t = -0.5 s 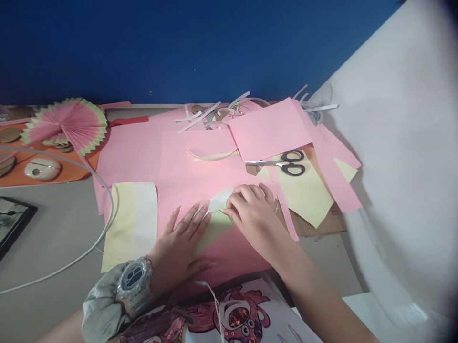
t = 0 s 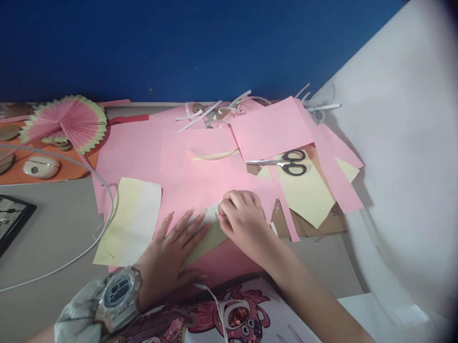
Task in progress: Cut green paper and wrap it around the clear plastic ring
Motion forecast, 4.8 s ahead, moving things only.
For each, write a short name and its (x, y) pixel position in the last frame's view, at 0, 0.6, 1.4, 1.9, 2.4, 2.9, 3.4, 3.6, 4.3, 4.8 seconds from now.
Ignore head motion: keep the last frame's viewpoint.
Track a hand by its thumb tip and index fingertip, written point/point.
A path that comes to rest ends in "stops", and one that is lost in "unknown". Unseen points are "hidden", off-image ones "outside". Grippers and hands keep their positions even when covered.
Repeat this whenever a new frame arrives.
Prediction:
green and white paper sheet: (209, 236) (209, 236) (205, 237) (201, 244) (200, 239) (205, 239) (202, 241) (212, 242) (206, 235) (213, 237)
left hand: (208, 275)/(211, 227) (213, 285)/(215, 222) (200, 286)/(205, 229) (204, 274)/(211, 223) (189, 274)/(198, 230) (205, 262)/(211, 222) (201, 273)/(207, 234) (220, 274)/(218, 221) (204, 277)/(206, 229) (212, 278)/(215, 228)

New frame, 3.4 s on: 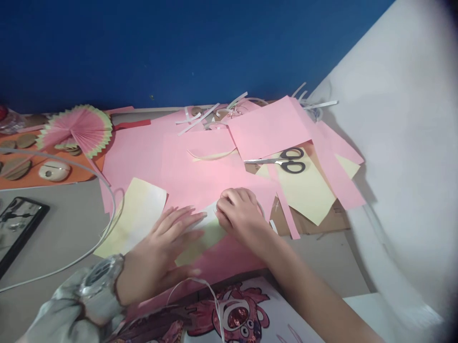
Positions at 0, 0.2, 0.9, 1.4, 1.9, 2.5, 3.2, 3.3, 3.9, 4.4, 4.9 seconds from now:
green and white paper sheet: (202, 238) (211, 239) (206, 233) (212, 234) (211, 230) (208, 234) stops
left hand: (201, 269)/(207, 231) (219, 271)/(218, 219) (205, 274)/(206, 227) (212, 275)/(215, 226) (206, 254)/(215, 223) (205, 253)/(212, 220) (205, 253)/(212, 220) (204, 253)/(211, 221) (202, 265)/(206, 222) stops

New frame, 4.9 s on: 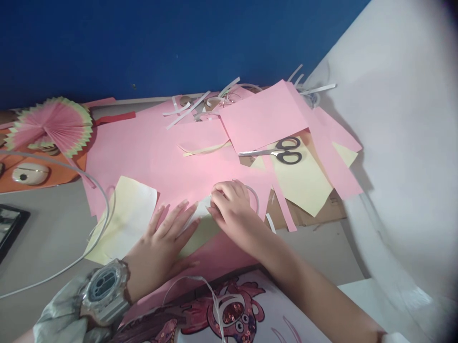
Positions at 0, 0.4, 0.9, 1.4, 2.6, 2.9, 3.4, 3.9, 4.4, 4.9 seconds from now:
green and white paper sheet: (200, 232) (204, 232) (208, 226) (203, 234) (205, 234) (209, 232) (209, 234) (209, 231) (199, 227) (203, 235)
thin clear ring (tape roll): (242, 201) (242, 202) (253, 196) (247, 201) (245, 201) (245, 202) (246, 202) (248, 200) stops
left hand: (200, 262)/(201, 219) (208, 257)/(208, 215) (208, 256)/(206, 216) (200, 273)/(204, 226) (207, 263)/(209, 218) (209, 252)/(212, 216) (212, 256)/(213, 214) (210, 254)/(211, 216) (195, 236)/(199, 208) (219, 221)/(216, 202)
right hand: (217, 205)/(213, 207) (217, 203)/(214, 206) (225, 203)/(228, 202) (221, 208)/(218, 209) (220, 204)/(217, 209) (220, 205)/(218, 208) (219, 204)/(216, 206) (222, 204)/(223, 209) stops

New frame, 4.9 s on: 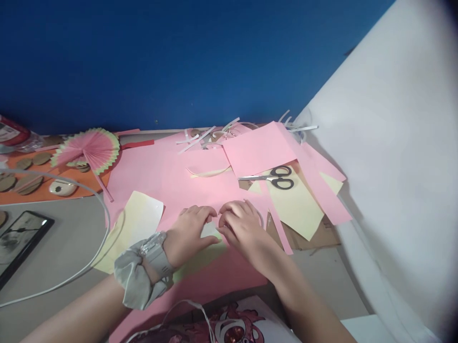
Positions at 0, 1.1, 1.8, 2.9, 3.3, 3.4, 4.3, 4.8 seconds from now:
green and white paper sheet: (204, 251) (192, 256) (202, 261) (200, 264) (201, 266) (201, 266) (199, 268) (198, 268)
thin clear ring (tape roll): (248, 221) (241, 217) (225, 202) stops
black-handled scissors: (270, 177) (270, 177) (271, 175) (261, 257) (243, 249) (241, 246) (238, 246) (237, 247)
left hand: (219, 238)/(217, 220) (216, 228)/(209, 231) (225, 230)/(213, 236) (221, 232)/(216, 241) (221, 232)/(218, 245) (221, 232)/(219, 246) (220, 234)/(223, 249) (220, 236)/(219, 253)
right hand: (222, 225)/(222, 228) (226, 225)/(220, 203) (294, 182)/(281, 171) (290, 273)/(257, 279) (262, 264)/(252, 270) (261, 266)/(251, 269) (254, 267)/(245, 265) (254, 270)/(248, 266)

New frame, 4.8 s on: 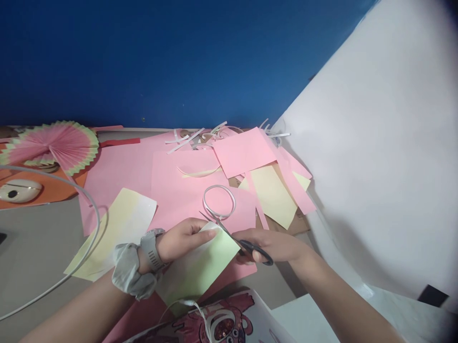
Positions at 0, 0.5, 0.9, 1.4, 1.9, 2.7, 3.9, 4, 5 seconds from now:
right hand: (255, 257)/(245, 257) (254, 255)/(239, 260) (256, 258)/(238, 261) (253, 256)/(238, 261) (254, 256)/(233, 260) (261, 257)/(246, 265) (254, 255)/(245, 261) (254, 255)/(246, 261) (250, 254)/(249, 261)

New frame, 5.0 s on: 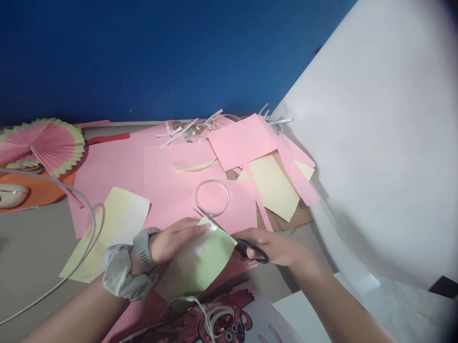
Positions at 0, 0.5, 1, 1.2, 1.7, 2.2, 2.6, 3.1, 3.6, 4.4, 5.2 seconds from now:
green and white paper sheet: (197, 262) (197, 263) (197, 263) (197, 262) (196, 263) (196, 264) (196, 264) (196, 262) (196, 264) (189, 245) (158, 256)
black-handled scissors: (232, 239) (231, 239) (231, 239) (231, 239) (231, 239) (231, 240) (231, 240) (230, 239) (236, 244) (257, 249) (245, 195)
left hand: (211, 224)/(205, 244) (211, 225)/(209, 245) (211, 226)/(209, 244) (211, 226)/(209, 244) (209, 224)/(206, 243) (207, 223)/(206, 242) (207, 223)/(207, 240) (207, 222)/(204, 243) (216, 234)/(217, 249) (205, 224)/(207, 226) (153, 210)/(152, 207)
right hand: (246, 254)/(248, 259) (244, 255)/(248, 259) (241, 255)/(248, 260) (239, 255)/(247, 259) (237, 256)/(248, 258) (237, 255)/(249, 258) (235, 253)/(242, 261) (234, 253)/(243, 261) (261, 251)/(243, 273) (327, 262)/(240, 294) (261, 209)/(258, 191)

